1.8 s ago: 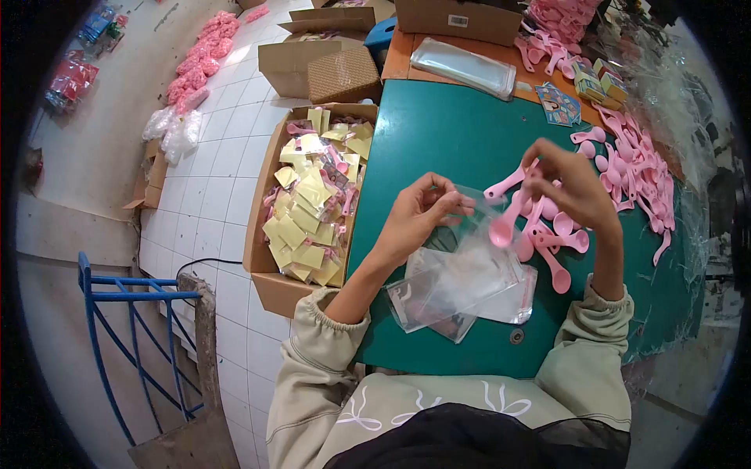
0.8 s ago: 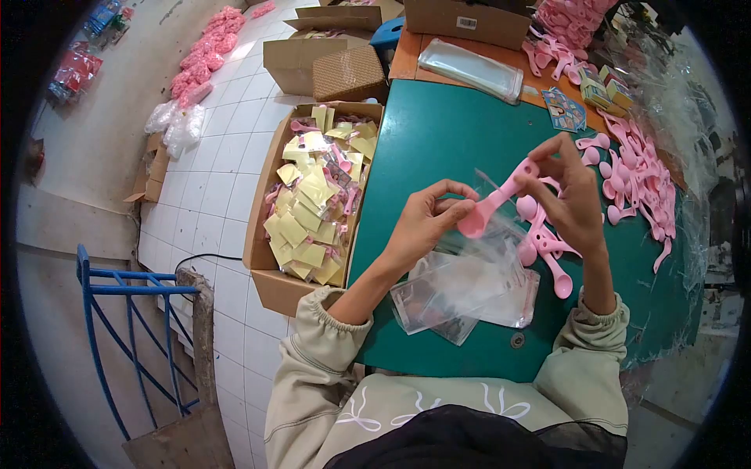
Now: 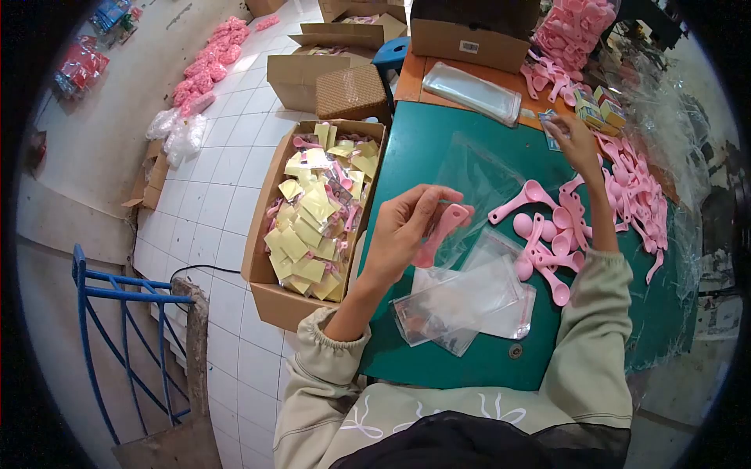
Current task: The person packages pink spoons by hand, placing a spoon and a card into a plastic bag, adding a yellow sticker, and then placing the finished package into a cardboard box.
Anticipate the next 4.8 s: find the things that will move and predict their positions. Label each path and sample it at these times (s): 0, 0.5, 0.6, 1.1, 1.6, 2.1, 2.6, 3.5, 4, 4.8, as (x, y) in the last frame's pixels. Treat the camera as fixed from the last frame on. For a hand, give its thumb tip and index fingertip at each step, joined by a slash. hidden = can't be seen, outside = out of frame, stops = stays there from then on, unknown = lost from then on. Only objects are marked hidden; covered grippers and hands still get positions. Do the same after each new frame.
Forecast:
pink plastic spoon: (439, 234) (439, 239) (441, 242) (455, 251) (468, 258) (471, 227) (481, 212) hidden hidden hidden
clear plastic bag: (458, 202) (457, 210) (460, 211) (471, 238) (475, 247) (480, 218) (483, 202) (448, 187) (446, 197) (444, 199)
picture card with yellow back: (554, 125) (572, 126) (574, 131) (522, 221) (486, 241) (486, 211) (481, 197) (442, 173) (443, 186) (440, 188)
left hand: (435, 189)/(458, 198) (441, 197)/(457, 206) (447, 200)/(463, 209) (465, 223)/(473, 227) (473, 235)/(470, 218) (447, 219)/(436, 178) (443, 211)/(423, 172) (443, 230)/(438, 200) (442, 226)/(427, 189) (438, 233)/(428, 193)
right hand: (543, 123)/(549, 125) (594, 136)/(595, 124) (596, 135)/(595, 121) (545, 204)/(529, 186) (496, 245)/(503, 228) (509, 206)/(527, 201) (508, 193)/(512, 189) (471, 249)/(470, 241) (463, 268)/(460, 261) (451, 268)/(450, 256)

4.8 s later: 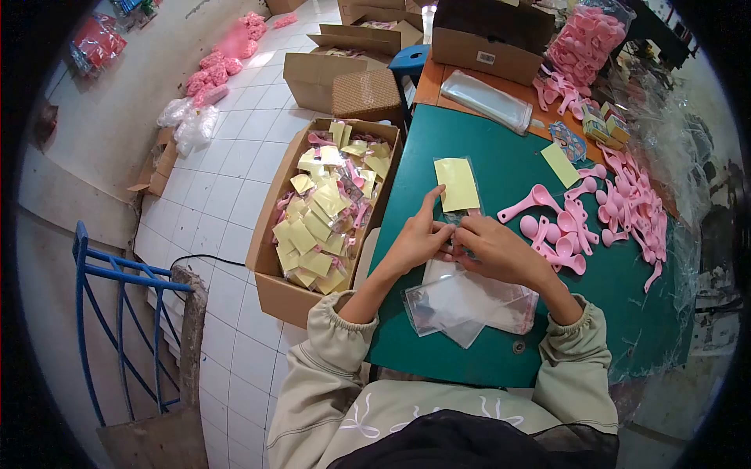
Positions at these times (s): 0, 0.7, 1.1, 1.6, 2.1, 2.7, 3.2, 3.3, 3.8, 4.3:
clear plastic bag: (459, 195) (459, 197) (465, 198) (465, 190) (467, 187) (465, 188) (341, 154) (324, 163) hidden hidden
picture card with yellow back: (456, 184) (456, 182) (461, 184) (463, 183) (465, 180) (465, 181) (341, 149) (324, 160) hidden hidden
left hand: (451, 227)/(443, 190) (450, 226)/(453, 201) (458, 221)/(470, 224) (456, 227)/(451, 216) (462, 214)/(453, 215) (459, 205)/(450, 197) (338, 171)/(331, 159) (319, 179)/(315, 177) (320, 208)/(312, 199) (349, 215)/(331, 192)
right hand: (462, 260)/(463, 247) (603, 189)/(603, 191) (509, 240)/(501, 203) (490, 223)/(494, 212) (488, 206)/(487, 209) (488, 206)/(488, 198) (550, 192)/(550, 173) (553, 198)/(551, 182) (551, 212)/(549, 194) (545, 204)/(551, 194)

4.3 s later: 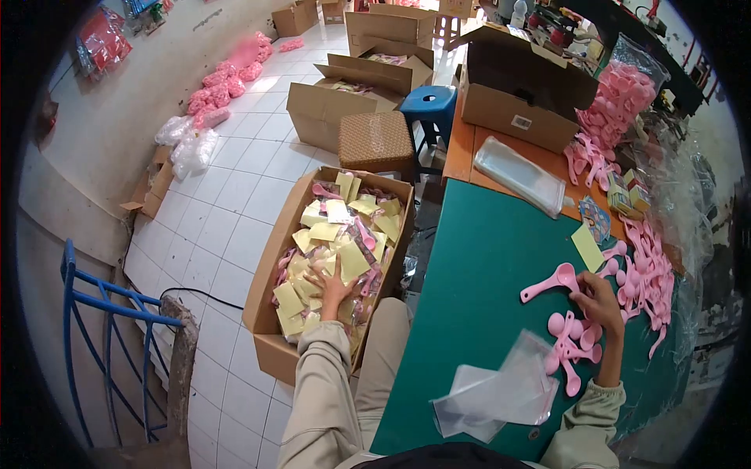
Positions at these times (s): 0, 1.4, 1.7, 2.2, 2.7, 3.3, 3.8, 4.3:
pink plastic spoon: hidden hidden hidden hidden hidden (570, 278) (601, 253) (580, 339)
left hand: (357, 281)/(338, 254) (363, 294)/(351, 272) (332, 312)/(313, 292) (341, 328)/(313, 306) (356, 300)/(343, 267) (363, 308)/(353, 272) (459, 342)/(441, 339) (520, 356)/(528, 334)
right hand: (572, 297)/(579, 287) (570, 293)/(577, 287) (570, 292)/(576, 287) (569, 290)/(579, 288) (569, 289)/(580, 285) (567, 285)/(577, 280) (608, 277)/(603, 261) (597, 321)/(593, 318)

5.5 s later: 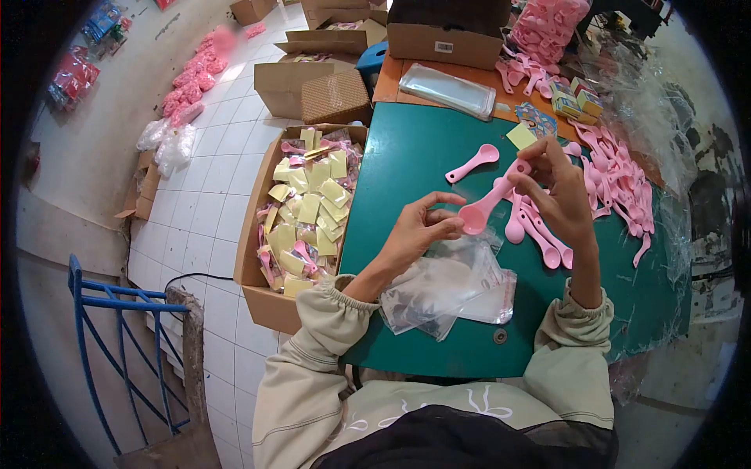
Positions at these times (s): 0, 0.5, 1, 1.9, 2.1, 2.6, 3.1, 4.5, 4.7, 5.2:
picture card with yellow back: (521, 137) (521, 137) (522, 143) (484, 178) (505, 169) (496, 183) (469, 191) (462, 243) (458, 242) (452, 257)
pink plastic spoon: (493, 198) (481, 200) (431, 222) (431, 237) (431, 240) (428, 245) (424, 241) (445, 263) (444, 260) (455, 276)
clear plastic bag: (464, 238) (474, 205) (447, 190) (444, 213) (446, 224) (444, 227) (443, 221) (455, 249) (450, 249) (461, 263)
left hand: (462, 221)/(462, 203) (462, 191)/(477, 205) (429, 171)/(449, 183) (435, 187)/(453, 201) (444, 192)/(461, 207) (442, 196)/(460, 212) (438, 201)/(449, 209) (421, 264)/(420, 217) (416, 262)/(415, 217) (422, 274)/(418, 219)
right hand: (512, 176)/(524, 160) (507, 173)/(511, 167) (528, 162)/(537, 144) (517, 195)/(496, 161) (529, 189)/(520, 147) (521, 190)/(505, 167) (508, 205)/(487, 170) (484, 239)/(502, 233) (481, 240)/(502, 234) (483, 258)/(495, 257)

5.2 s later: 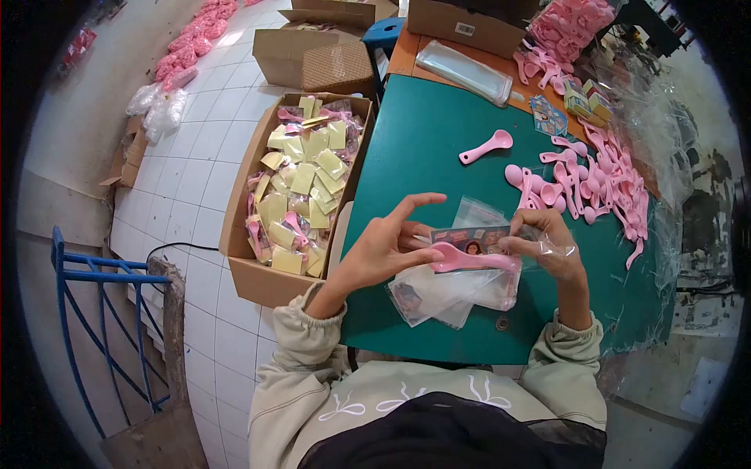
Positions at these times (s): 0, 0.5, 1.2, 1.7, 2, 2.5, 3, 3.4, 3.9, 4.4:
picture card with yellow back: (472, 242) (453, 219) (451, 229) (449, 232) (447, 231) (441, 247) (448, 255) (446, 256) (394, 232) hidden
pink plastic spoon: (472, 260) (466, 257) (463, 267) (462, 270) (457, 270) (458, 286) (462, 294) (459, 297) (413, 281) hidden
clear plastic bag: (483, 249) (452, 240) (451, 244) (450, 255) (446, 253) (443, 262) (448, 266) (445, 266) (396, 242) hidden
left hand: (439, 257)/(437, 198) (420, 293)/(420, 260) (431, 291)/(431, 254) (431, 289)/(445, 275) (427, 291)/(442, 283) (423, 312)/(428, 292) (432, 310)/(427, 302) (428, 306)/(419, 286) (383, 295)/(375, 251) (457, 232)/(440, 220)
right hand: (501, 245)/(511, 245) (460, 310)/(462, 287) (444, 324)/(447, 310) (597, 220)/(599, 224) (576, 250)/(577, 223) (460, 308)/(467, 297) (466, 301)/(470, 295) (469, 295)/(475, 287) (521, 266)/(522, 243) (524, 180)/(533, 167)

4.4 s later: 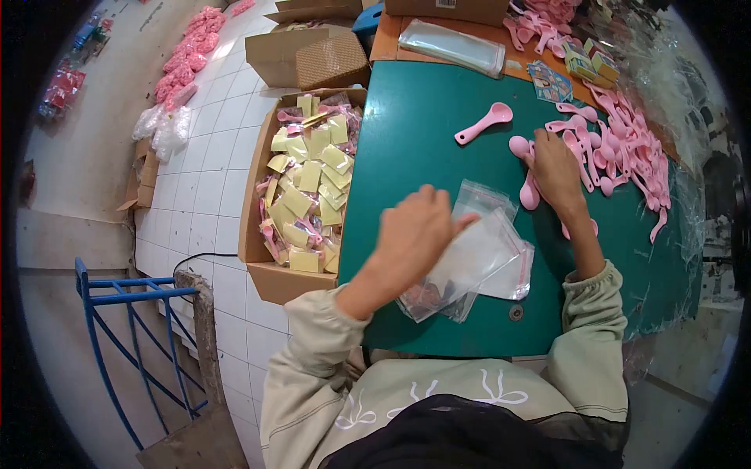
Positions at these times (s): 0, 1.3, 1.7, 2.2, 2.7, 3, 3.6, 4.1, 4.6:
pink plastic spoon: (530, 185) (520, 155) (482, 191) (445, 218) (435, 211) (436, 219) (439, 236) (457, 265) (457, 268)
clear plastic bag: (475, 249) (470, 210) (468, 209) (453, 197) (448, 179) (449, 190) (461, 224) (470, 252) (466, 250)
picture card with yellow back: (549, 82) (549, 82) (549, 82) (549, 82) (548, 77) (559, 77) (514, 198) (486, 245) (468, 241)
left hand: (458, 218)/(437, 208) (468, 193)/(459, 172) (466, 184)/(467, 167) (447, 164)/(473, 175) (428, 157)/(459, 163) (438, 163)/(465, 170) (463, 200)/(474, 211) (478, 236)/(478, 192) (426, 261)/(417, 202)
right hand: (529, 153)/(537, 138) (553, 121)/(558, 114) (508, 154)/(517, 147) (541, 166)/(470, 172) (555, 86)/(561, 75) (574, 84)/(572, 71) (533, 180)/(519, 163) (496, 249)/(497, 224) (504, 248)/(513, 246)

